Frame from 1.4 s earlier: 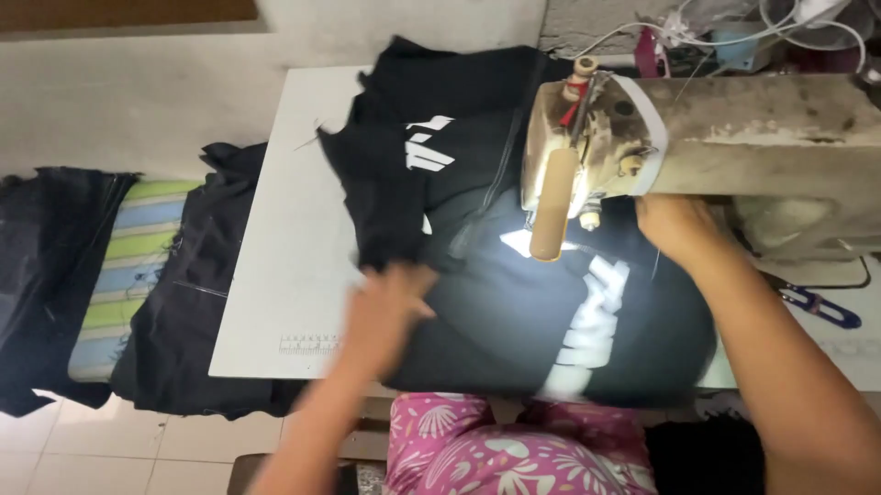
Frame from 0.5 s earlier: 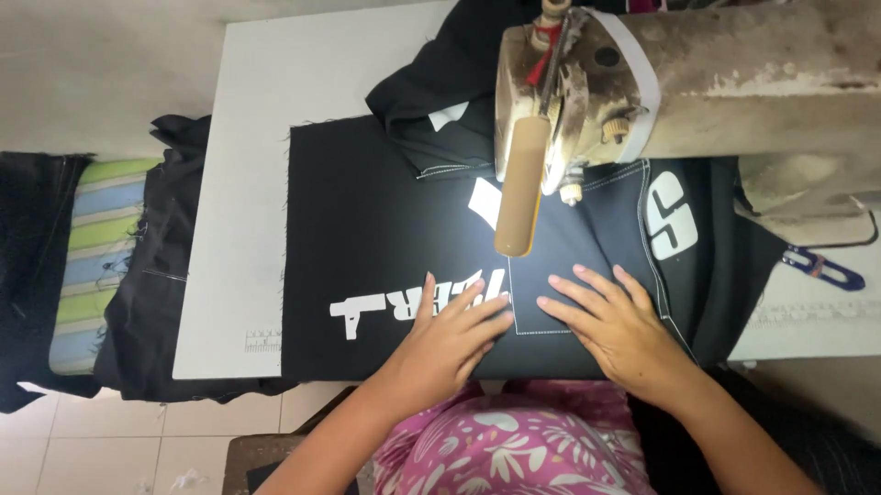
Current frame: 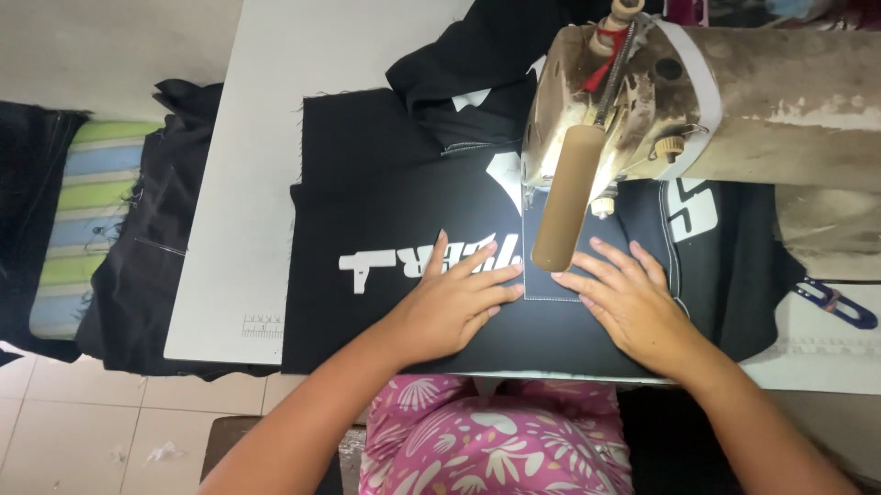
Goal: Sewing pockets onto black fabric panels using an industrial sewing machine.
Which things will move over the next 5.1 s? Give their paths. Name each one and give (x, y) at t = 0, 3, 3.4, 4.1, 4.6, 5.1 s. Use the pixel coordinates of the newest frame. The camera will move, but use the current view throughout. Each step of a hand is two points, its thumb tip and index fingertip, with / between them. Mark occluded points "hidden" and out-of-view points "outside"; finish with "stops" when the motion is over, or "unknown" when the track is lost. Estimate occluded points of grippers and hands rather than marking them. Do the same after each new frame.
black fabric panel with white print: (523, 241) (533, 168) (542, 169) (604, 253) (597, 263) (598, 265)
left hand: (497, 311)/(519, 297) (508, 214)/(522, 198) (496, 232)/(465, 211) (532, 326)/(541, 267) (520, 339)/(539, 297) (524, 352)/(548, 319)

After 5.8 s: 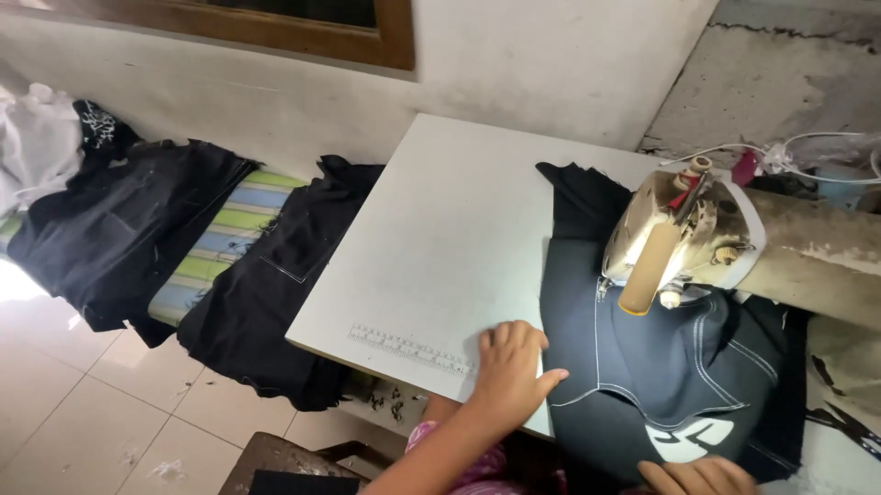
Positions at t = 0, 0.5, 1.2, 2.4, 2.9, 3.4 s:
black fabric panel with white print: (661, 351) (648, 360) (652, 349) (635, 317) (632, 317) (627, 320)
left hand: (566, 375)/(542, 348) (582, 406)/(598, 367) (569, 392)/(589, 375) (570, 312)/(589, 304) (571, 304)/(589, 296) (582, 242)/(599, 228)
right hand: (650, 480)/(648, 468) (620, 421)/(605, 389) (629, 406)/(606, 382) (773, 343)/(757, 330) outside outside

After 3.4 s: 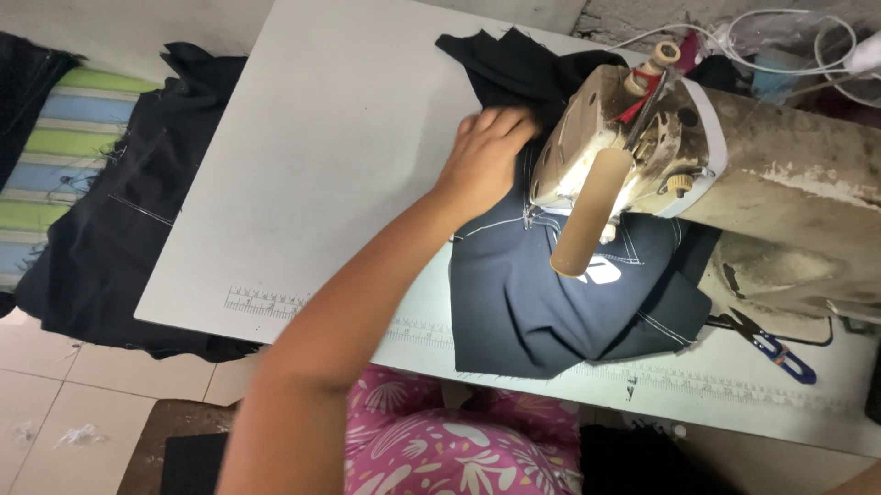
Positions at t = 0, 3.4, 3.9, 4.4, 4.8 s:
black fabric panel with white print: (564, 241) (367, 238) (365, 217) (370, 232) (358, 250)
blue thread snips: (772, 346) hidden hidden (488, 333) (501, 325)
left hand: (516, 151)/(535, 132) (449, 298)/(451, 269) (485, 282)/(478, 266) (493, 271)/(496, 248) (477, 287)/(470, 273)

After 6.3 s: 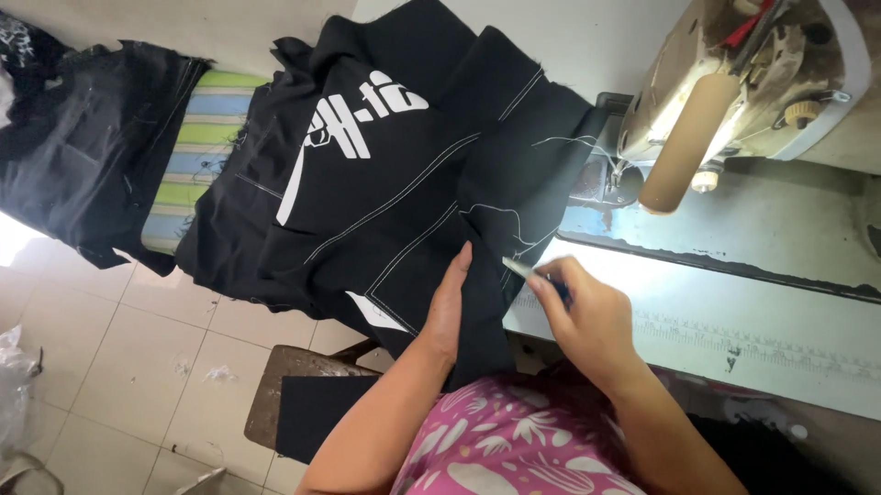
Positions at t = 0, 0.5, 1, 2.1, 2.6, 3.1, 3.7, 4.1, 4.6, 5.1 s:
black fabric panel with white print: (434, 193) (429, 195) (415, 180) (463, 209) (626, 264) (625, 261) (606, 255) (619, 255) stops
blue thread snips: (541, 281) (548, 273) (800, 300) (800, 300) hidden hidden hidden hidden hidden hidden
black pocket piece: (317, 414) (317, 414) (317, 414) (317, 414) hidden hidden hidden (344, 416) (316, 416) (512, 389)
left hand: (474, 241)/(502, 251) (474, 237)/(502, 244) (529, 175)/(524, 134) (501, 184)/(500, 143) (562, 180)/(561, 145) (562, 177)/(562, 138) (460, 198)/(454, 153) (286, 394)/(285, 392) (353, 407)/(348, 408) (427, 441)/(428, 403)
right hand: (535, 282)/(544, 279) (538, 278)/(549, 272) (671, 278)/(672, 245) (653, 290)/(631, 245) (686, 278)/(703, 234) (551, 406)/(508, 375) (654, 280)/(678, 231) unknown

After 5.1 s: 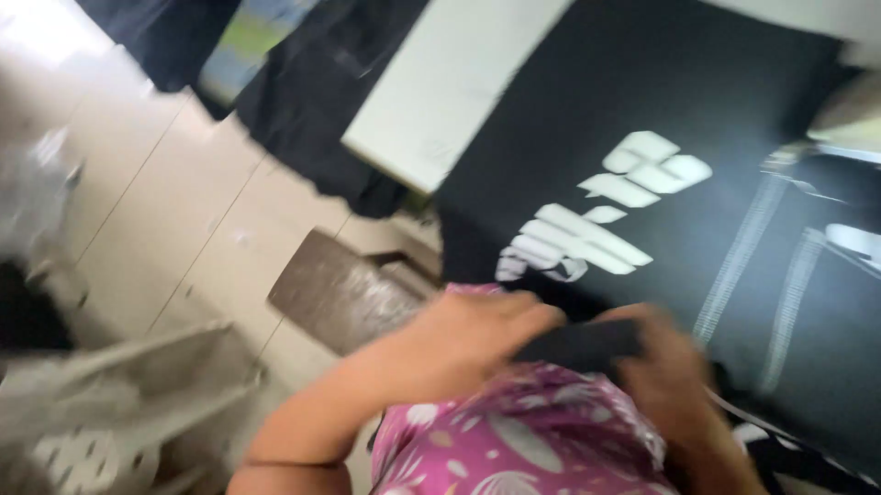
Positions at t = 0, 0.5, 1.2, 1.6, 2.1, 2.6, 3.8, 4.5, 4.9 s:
black pocket piece: (578, 344) (711, 208) (675, 205) (613, 213) (585, 218) (604, 219) (628, 215) (615, 217) (618, 216)
left hand: (524, 367)/(531, 331) (638, 132)/(642, 67) (618, 97)/(611, 69) (694, 136)/(676, 130) (624, 154)/(626, 134) (663, 164)/(648, 151) (749, 184)/(742, 177) (732, 177)/(747, 185) (731, 172)/(741, 181)
right hand: (623, 364)/(609, 321) (758, 259)/(827, 207) (724, 234)/(724, 238) (628, 320)/(636, 333) (593, 290)/(630, 304) (663, 293)/(668, 256) (685, 233)/(705, 263) (675, 238)/(703, 268) (677, 239)/(708, 259)

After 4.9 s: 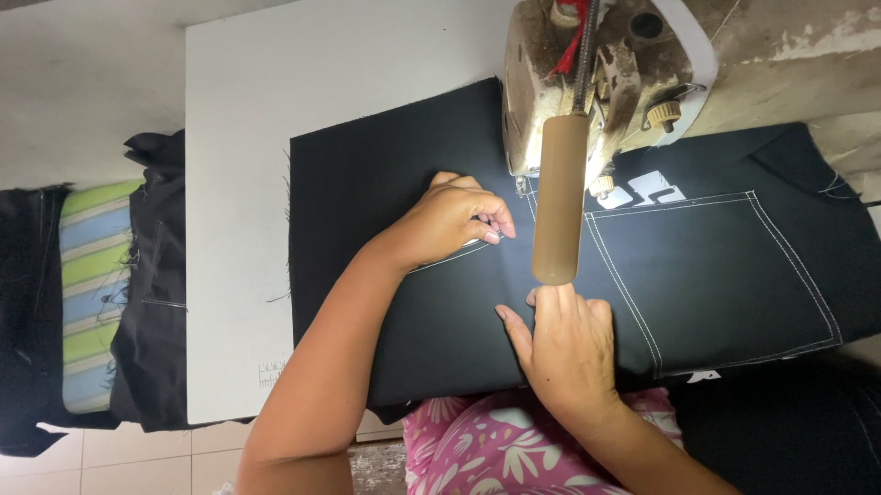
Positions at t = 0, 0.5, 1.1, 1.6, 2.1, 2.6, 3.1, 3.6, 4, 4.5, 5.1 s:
black pocket piece: (454, 316) (449, 318) (450, 320) (448, 318) (447, 316) (448, 318) (430, 328) (432, 329) (443, 325) (423, 335) (432, 332)
left hand: (494, 237)/(506, 238) (489, 230)/(491, 229) (487, 237)/(483, 223) (488, 239)/(480, 222) (486, 237)/(478, 221) (486, 234)/(476, 220) (482, 301)/(489, 256) (463, 304)/(479, 265) (392, 297)/(369, 283) (373, 291)/(358, 280) (495, 305)/(496, 256)
right hand: (502, 311)/(534, 311) (508, 302)/(530, 329) (507, 299)/(539, 331) (506, 296)/(535, 329) (506, 295)/(533, 328) (503, 295)/(532, 325) (498, 286)/(521, 295) (496, 269)/(486, 234) (498, 265)/(490, 229) (490, 273)/(483, 236) (525, 274)/(517, 249)

